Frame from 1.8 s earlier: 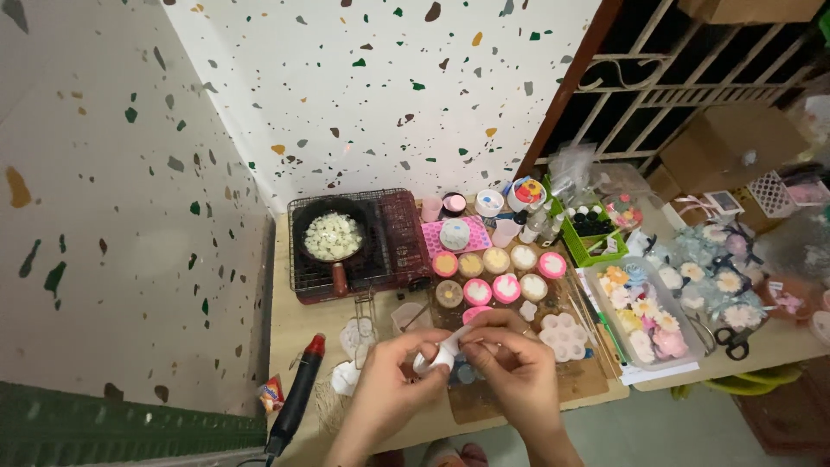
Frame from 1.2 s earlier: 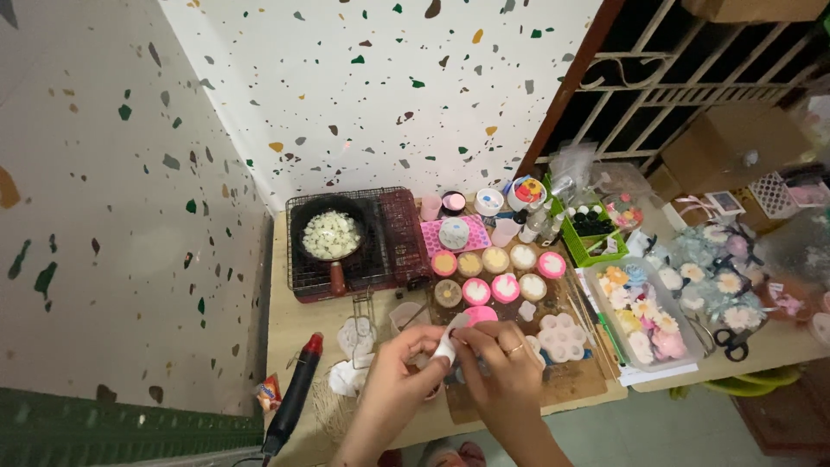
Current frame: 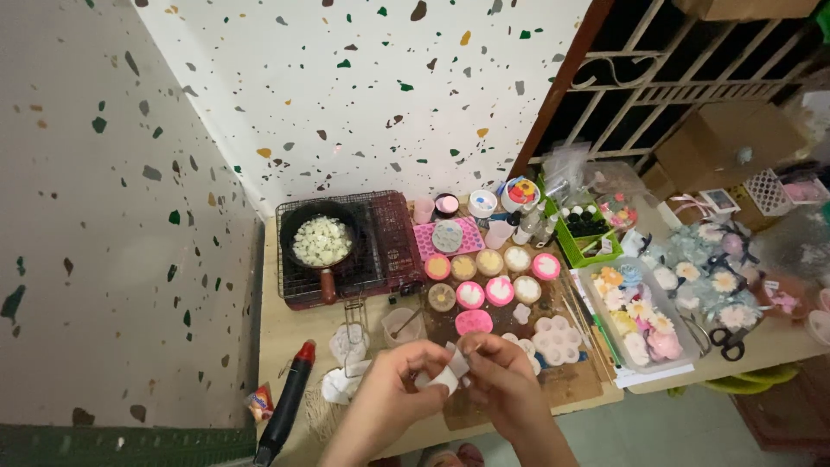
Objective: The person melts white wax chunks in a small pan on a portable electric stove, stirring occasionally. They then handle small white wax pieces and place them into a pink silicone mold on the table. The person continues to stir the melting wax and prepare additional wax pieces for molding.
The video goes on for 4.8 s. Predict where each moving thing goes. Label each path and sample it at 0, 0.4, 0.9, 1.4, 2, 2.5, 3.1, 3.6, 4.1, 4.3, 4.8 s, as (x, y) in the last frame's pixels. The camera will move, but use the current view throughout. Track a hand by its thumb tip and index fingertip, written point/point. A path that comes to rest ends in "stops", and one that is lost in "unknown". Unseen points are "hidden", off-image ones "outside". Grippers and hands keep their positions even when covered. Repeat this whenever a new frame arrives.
white roll of adhesive dots: (445, 376) (447, 369) (444, 362) (402, 350) (426, 372) (455, 343) (453, 350) (455, 352) (463, 353) (464, 355) (426, 325)
clear plastic tealight cup: hidden hidden hidden (470, 354) (473, 334) (490, 291) (496, 298) (500, 299) (501, 294) (501, 291) (484, 339)
short wick with metal tab: (462, 352) (470, 349) (480, 358) hidden hidden hidden (490, 307) (485, 309) (480, 307) hidden hidden
left hand: (447, 393)/(456, 366) (450, 383)/(458, 357) (440, 377)/(442, 355) (384, 318)/(409, 337) (434, 350)/(442, 344) (462, 304)/(477, 288) (454, 310)/(472, 291) (461, 312)/(480, 297) (457, 307)/(484, 309) (460, 308)/(486, 305) (419, 317)/(432, 301)
right hand: (476, 357)/(469, 351) (481, 349)/(471, 340) (500, 341)/(494, 334) (485, 353)/(486, 354) (470, 331)/(472, 327) (507, 318)/(507, 310) (495, 315)/(498, 299) (491, 317)/(491, 303) (483, 311)/(486, 297) (483, 310)/(485, 298) (478, 341)/(485, 335)

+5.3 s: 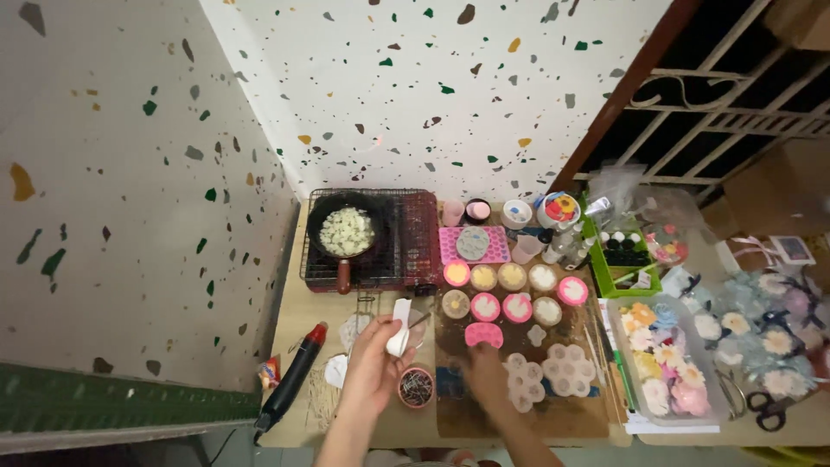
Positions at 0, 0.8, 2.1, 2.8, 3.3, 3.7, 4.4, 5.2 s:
white roll of adhesive dots: (397, 339) (396, 352) (408, 351) (414, 344) (415, 327) (437, 340) (457, 354) (450, 353)
short wick with metal tab: hidden hidden hidden hidden (410, 378) (433, 369) (477, 351) (489, 341)
left hand: (394, 324)/(396, 319) (394, 336)/(394, 336) (405, 333)/(411, 332) (410, 326)/(414, 326) (408, 311)/(411, 312) (433, 320)/(439, 321) (461, 336)/(457, 319) (459, 368)/(460, 336)
right hand: (462, 362)/(464, 358) (423, 389)/(424, 385) (413, 399)/(417, 394) (417, 385)/(420, 383) (412, 379)/(416, 373) (429, 396)/(424, 382) (480, 364)/(482, 359) (495, 348)/(491, 342)

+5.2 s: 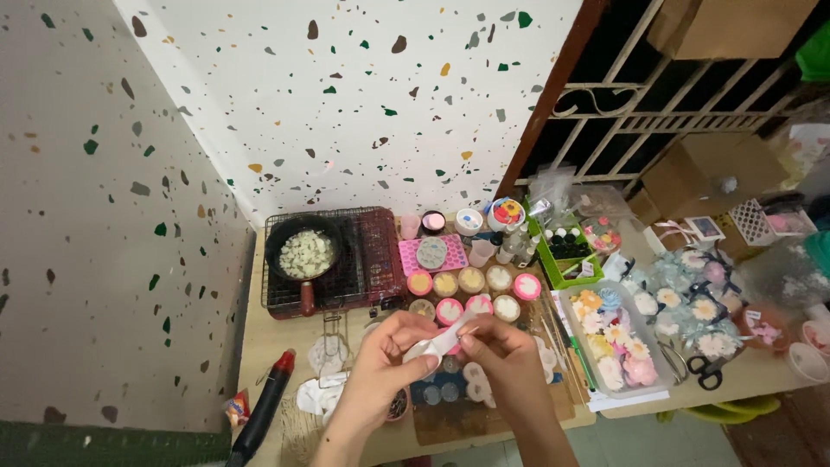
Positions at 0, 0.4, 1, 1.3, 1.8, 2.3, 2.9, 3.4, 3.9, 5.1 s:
white roll of adhesive dots: (425, 350) (424, 347) (422, 358) (421, 359) (422, 357) (420, 357) (387, 346) (351, 354) (363, 364) (414, 379)
clear plastic tealight cup: (428, 370) (428, 370) (428, 370) (428, 370) (428, 370) (428, 370) (428, 370) (428, 370) (426, 365) (431, 326)
short wick with metal tab: (460, 335) (453, 331) (445, 334) (447, 339) (450, 338) (457, 333) hidden hidden hidden (439, 343)
left hand: (434, 361)/(433, 331) (438, 357)/(431, 327) (442, 362)/(429, 324) (440, 363)/(427, 313) (443, 362)/(418, 312) (439, 363)/(420, 315) (403, 349)/(392, 314) (341, 320)/(361, 331) (362, 333)/(362, 328) (419, 338)/(448, 336)
right hand: (466, 340)/(462, 335) (457, 338)/(458, 332) (449, 342)/(454, 332) (453, 344)/(456, 336) (453, 342)/(456, 333) (461, 338)/(458, 337) (499, 328)/(490, 326) (435, 413)/(437, 411) (424, 386)/(424, 379) (447, 352)/(449, 339)

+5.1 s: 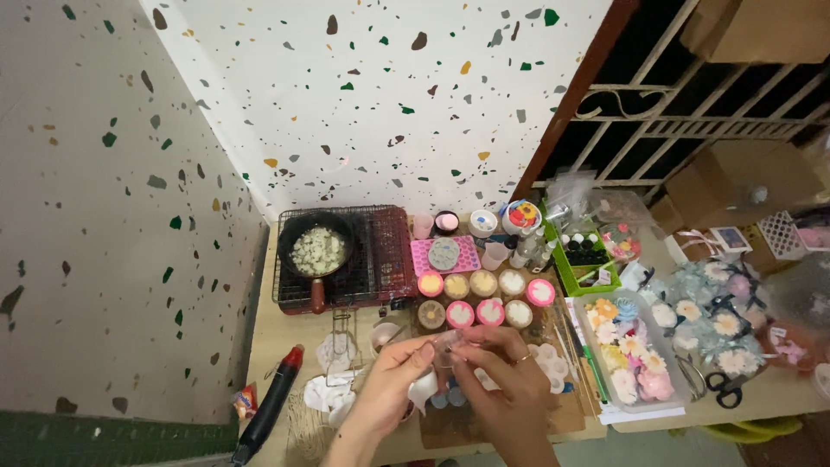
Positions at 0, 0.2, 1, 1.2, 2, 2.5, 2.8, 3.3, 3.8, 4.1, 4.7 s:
white roll of adhesive dots: (421, 387) (422, 388) (423, 386) (418, 381) (380, 353) (382, 356) (383, 351) (393, 324) (432, 329) (449, 350) (441, 361)
clear plastic tealight cup: (446, 349) (444, 350) (435, 348) (437, 347) (431, 362) (433, 365) (433, 365) hidden hidden hidden hidden
short wick with metal tab: hidden hidden hidden hidden hidden hidden hidden (406, 384) (413, 411) (440, 390) (484, 355)
left hand: (428, 345)/(458, 344) (428, 344)/(456, 353) (429, 347)/(451, 362) (426, 340)/(443, 344) (374, 346)/(374, 329) (376, 351)/(374, 333) (377, 344)/(378, 330) (377, 319)/(384, 312) (419, 322)/(425, 304) (454, 366)/(432, 306) (458, 376)/(443, 319)
right hand: (457, 361)/(459, 347) (456, 358)/(458, 344) (447, 351)/(451, 338) (446, 344)/(448, 335) (424, 375)/(425, 368) (398, 404)/(400, 402) (402, 399)/(406, 397) (413, 383)/(414, 379) (419, 416)/(420, 406) (493, 376)/(492, 374) (487, 360)/(484, 356)

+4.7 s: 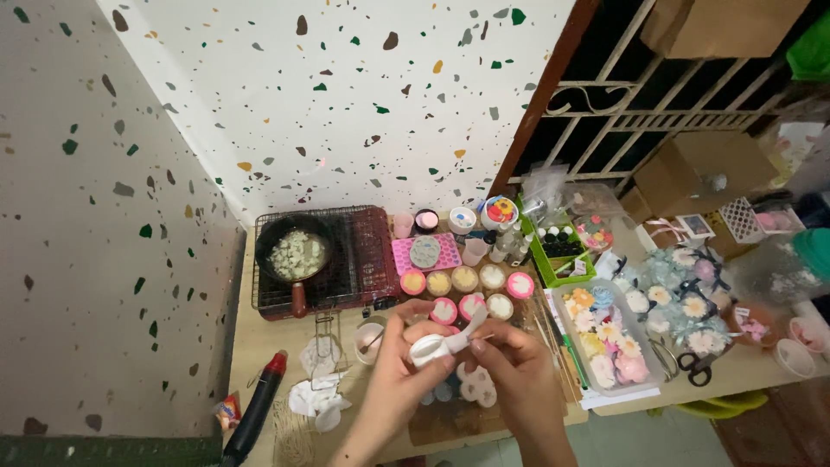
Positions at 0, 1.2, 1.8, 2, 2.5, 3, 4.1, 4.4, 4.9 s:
white roll of adhesive dots: (431, 349) (432, 341) (431, 338) (435, 337) (433, 340) (430, 341) (420, 328) (428, 334) (420, 328)
short wick with metal tab: (472, 341) (454, 323) (453, 320) (457, 319) (471, 319) (456, 319) hidden hidden hidden
left hand: (448, 362)/(430, 307) (449, 350)/(417, 295) (451, 347)/(417, 288) (455, 350)/(412, 294) (452, 353)/(416, 283) (449, 356)/(413, 287) (431, 319)/(430, 321) (422, 318)/(426, 321) (429, 319)/(429, 322)
right hand: (475, 346)/(472, 342) (459, 334)/(464, 321) (454, 332)/(460, 320) (458, 328)/(464, 318) (466, 324)/(467, 319) (459, 326)/(463, 321) (447, 322)/(441, 323) (441, 327)/(437, 324) (437, 335)/(433, 330)

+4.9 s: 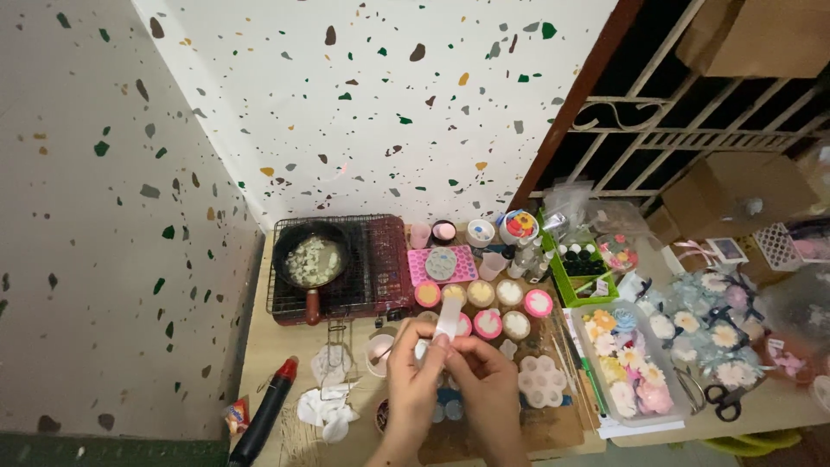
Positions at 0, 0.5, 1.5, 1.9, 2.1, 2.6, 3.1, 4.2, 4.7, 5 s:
white roll of adhesive dots: (432, 346) (435, 364) (402, 352) (402, 381) (409, 397) (400, 418) (424, 406) (420, 428) (430, 433) (425, 410)
clear plastic tealight cup: hidden hidden (453, 409) (453, 409) (453, 410) (457, 398) (453, 355) (442, 381) (451, 365) (450, 344)
short wick with metal tab: hidden hidden hidden hidden hidden hidden hidden (443, 378) (450, 361) hidden
left hand: (442, 338)/(441, 341) (428, 340)/(436, 343) (400, 333)/(400, 334) (384, 335)/(394, 348) (420, 359)/(417, 352) (425, 380)/(425, 376) (441, 372)/(461, 343) (447, 406)/(458, 349) (440, 375)/(460, 347) (436, 353)/(447, 332)
right hand: (448, 354)/(444, 349) (448, 361)/(448, 359) (493, 362)/(493, 360) (457, 428)/(455, 418) (452, 424)/(454, 421) (457, 406)/(459, 407) (479, 405)/(475, 400) (453, 383)/(459, 370) (454, 369)/(462, 355) (461, 345)/(464, 338)

